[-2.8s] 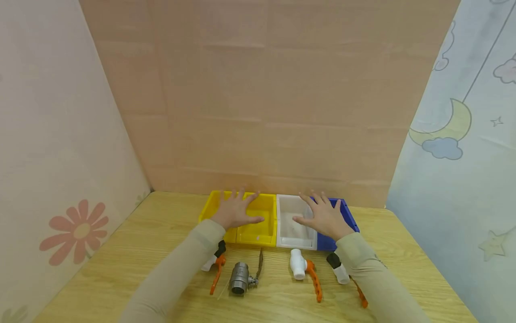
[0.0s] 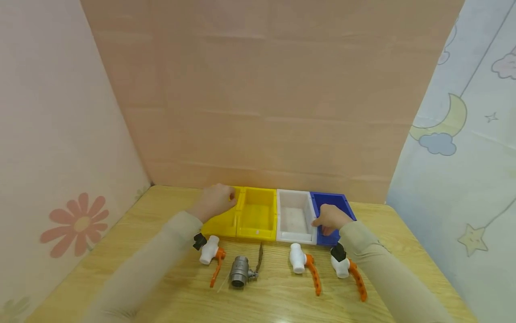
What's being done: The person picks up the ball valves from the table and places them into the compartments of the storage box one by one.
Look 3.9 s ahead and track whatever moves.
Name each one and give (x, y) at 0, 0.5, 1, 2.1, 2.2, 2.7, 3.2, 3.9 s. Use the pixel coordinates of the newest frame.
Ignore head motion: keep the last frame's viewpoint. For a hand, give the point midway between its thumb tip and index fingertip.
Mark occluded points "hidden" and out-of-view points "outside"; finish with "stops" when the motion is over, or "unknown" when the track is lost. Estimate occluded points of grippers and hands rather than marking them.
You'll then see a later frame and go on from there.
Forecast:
white ball valve with orange handle: (212, 253) (212, 253) (212, 253) (215, 255) (215, 256) (216, 255) (212, 254) (215, 199)
left hand: (236, 203) (219, 233) (216, 246) (218, 259) (218, 259) (218, 259) (215, 257) (220, 201)

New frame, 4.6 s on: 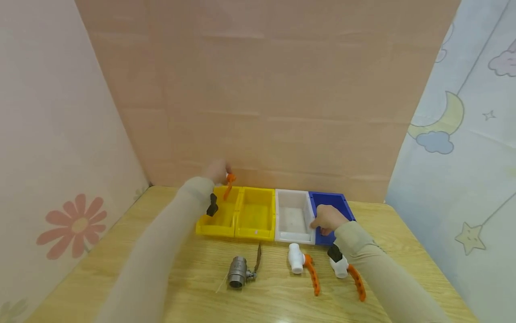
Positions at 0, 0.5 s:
white ball valve with orange handle: (227, 179) (227, 193)
left hand: (232, 182) (231, 194)

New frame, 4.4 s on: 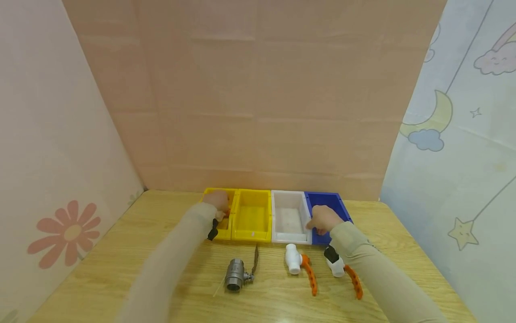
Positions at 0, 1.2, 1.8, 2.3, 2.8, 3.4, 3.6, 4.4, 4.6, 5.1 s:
steel ball valve: (239, 275) (239, 275) (239, 275) (239, 277) (240, 276) (240, 277) (239, 277) (235, 233) (238, 212) (251, 195)
left hand: (229, 209) (256, 226) (254, 266) (252, 280) (251, 286) (250, 287) (250, 288) (247, 244) (251, 222) (262, 202)

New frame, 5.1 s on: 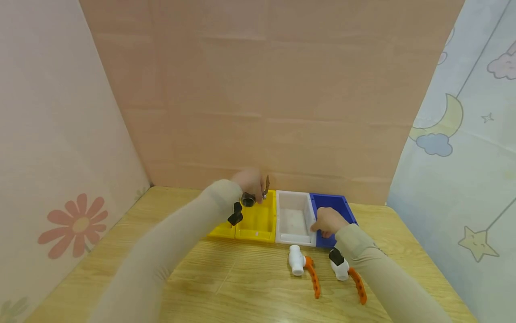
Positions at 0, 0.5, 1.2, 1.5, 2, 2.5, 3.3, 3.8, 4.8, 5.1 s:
steel ball valve: (253, 195) (259, 212) (260, 218) (259, 221) (259, 223) (259, 225) (260, 225) (260, 225) (255, 224) (255, 224)
left hand: (264, 202) (268, 219) (267, 225) (266, 227) (265, 231) (264, 233) (263, 233) (263, 233) (266, 229) (269, 222)

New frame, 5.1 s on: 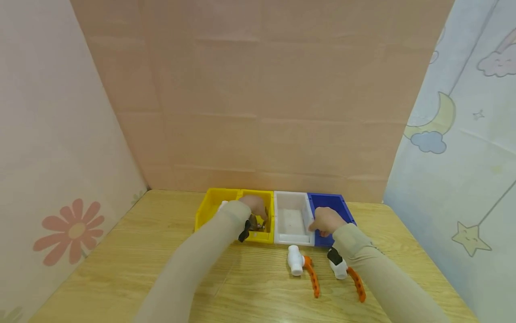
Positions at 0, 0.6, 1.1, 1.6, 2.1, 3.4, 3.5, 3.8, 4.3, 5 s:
left hand: (267, 221) (258, 210) (242, 204) (233, 213) (233, 222) (238, 224) stops

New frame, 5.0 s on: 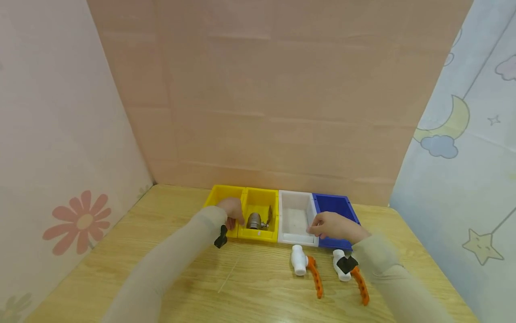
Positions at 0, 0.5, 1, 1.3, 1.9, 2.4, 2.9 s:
right hand: (315, 235) (308, 253) (306, 264) (305, 266) stops

